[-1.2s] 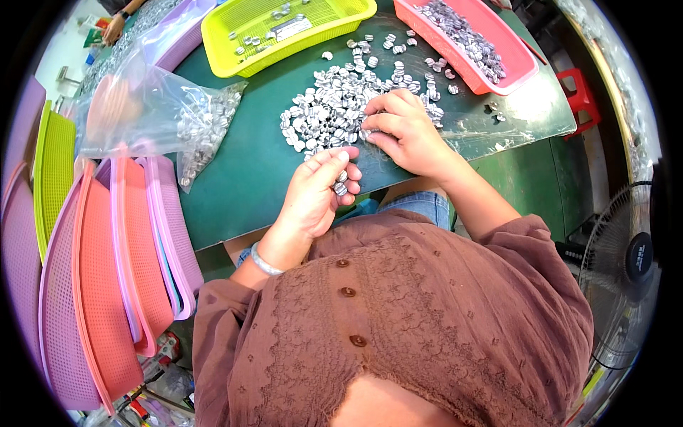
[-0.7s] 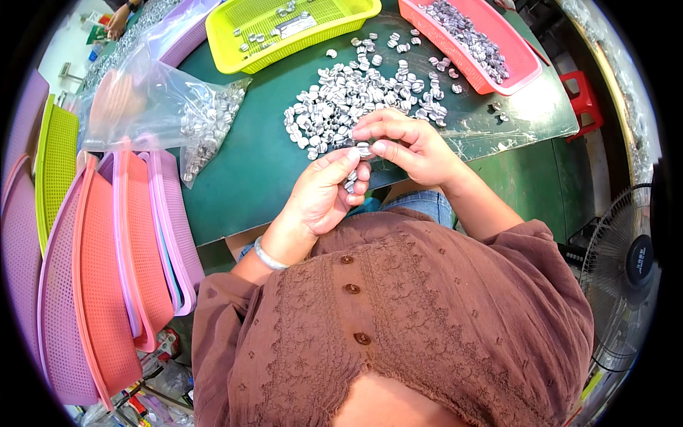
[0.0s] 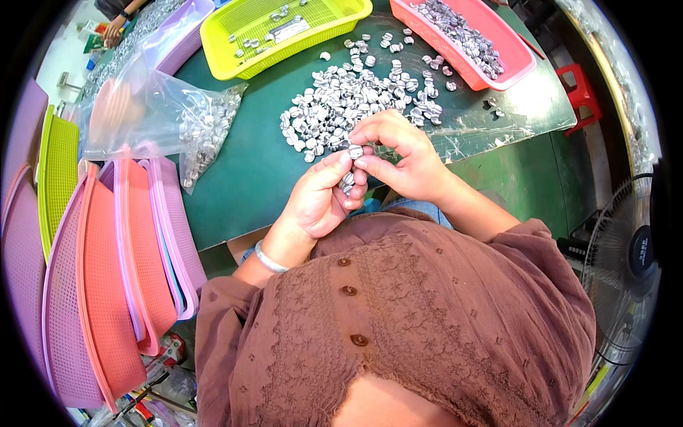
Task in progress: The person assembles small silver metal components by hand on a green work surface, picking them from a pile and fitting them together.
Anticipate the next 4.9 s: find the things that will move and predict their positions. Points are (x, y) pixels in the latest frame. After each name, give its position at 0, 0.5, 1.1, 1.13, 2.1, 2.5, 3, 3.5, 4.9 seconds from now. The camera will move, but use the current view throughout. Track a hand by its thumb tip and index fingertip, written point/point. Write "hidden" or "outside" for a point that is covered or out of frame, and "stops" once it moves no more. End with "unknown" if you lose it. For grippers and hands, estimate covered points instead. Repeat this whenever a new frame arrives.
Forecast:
small silver metal component: hidden hidden hidden hidden hidden hidden hidden (374, 132) (348, 156)
handful of silver metal components: (347, 183) (346, 183) (347, 187) (347, 188) (331, 170) (329, 172) (335, 181) (337, 187) (335, 187)
left hand: (344, 154)/(365, 151) (345, 158)/(362, 150) (351, 157)/(364, 149) (351, 157)/(364, 149) (355, 162)/(356, 143) (350, 161)/(352, 148) (325, 158)/(341, 152) (340, 157)/(350, 153) (334, 157)/(345, 149)

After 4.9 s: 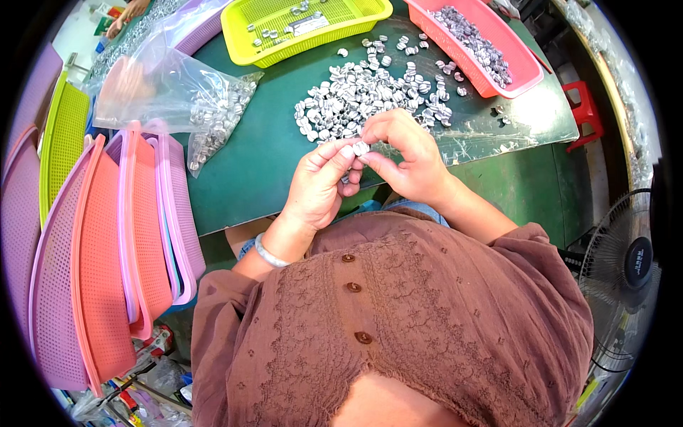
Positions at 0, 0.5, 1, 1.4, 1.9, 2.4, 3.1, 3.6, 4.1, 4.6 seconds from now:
left hand: (346, 149)/(358, 143) (350, 147)/(368, 149) (353, 150)/(370, 152) (356, 152)/(372, 154) (355, 150)/(371, 152) (349, 147)/(367, 152) (354, 151)/(371, 160) (354, 150)/(371, 159) (354, 148)/(372, 155) (351, 147)/(369, 150)

